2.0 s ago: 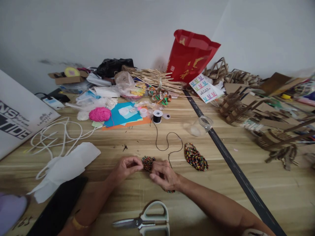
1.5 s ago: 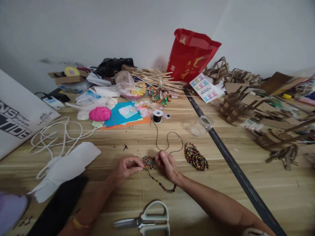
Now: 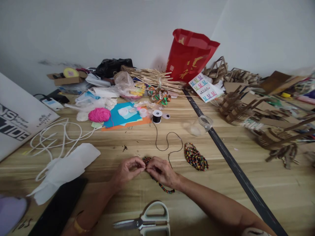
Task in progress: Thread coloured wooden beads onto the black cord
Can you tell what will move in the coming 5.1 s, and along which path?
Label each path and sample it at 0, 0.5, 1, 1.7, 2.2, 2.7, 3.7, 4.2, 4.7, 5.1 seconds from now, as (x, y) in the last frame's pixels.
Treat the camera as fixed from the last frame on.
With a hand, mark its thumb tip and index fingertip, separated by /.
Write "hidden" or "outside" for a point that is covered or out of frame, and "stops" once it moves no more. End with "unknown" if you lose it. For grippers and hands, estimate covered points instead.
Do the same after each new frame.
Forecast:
left hand: (144, 168)/(144, 168) (138, 163)/(140, 164) (137, 163)/(143, 162) (139, 163)/(140, 163) (144, 169)/(144, 167) stops

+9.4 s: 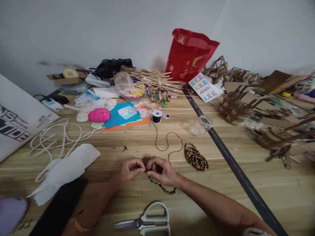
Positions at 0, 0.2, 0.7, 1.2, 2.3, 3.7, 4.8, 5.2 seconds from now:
left hand: (145, 169)/(144, 171) (145, 170)/(144, 172) (144, 169)/(144, 172) (140, 164)/(140, 166) (142, 167)/(145, 170) (144, 169)/(144, 168) stops
right hand: (148, 173)/(148, 170) (147, 172)/(148, 172) (147, 170)/(148, 172) (149, 166)/(150, 168) (150, 164)/(150, 166) (149, 167)/(149, 170) stops

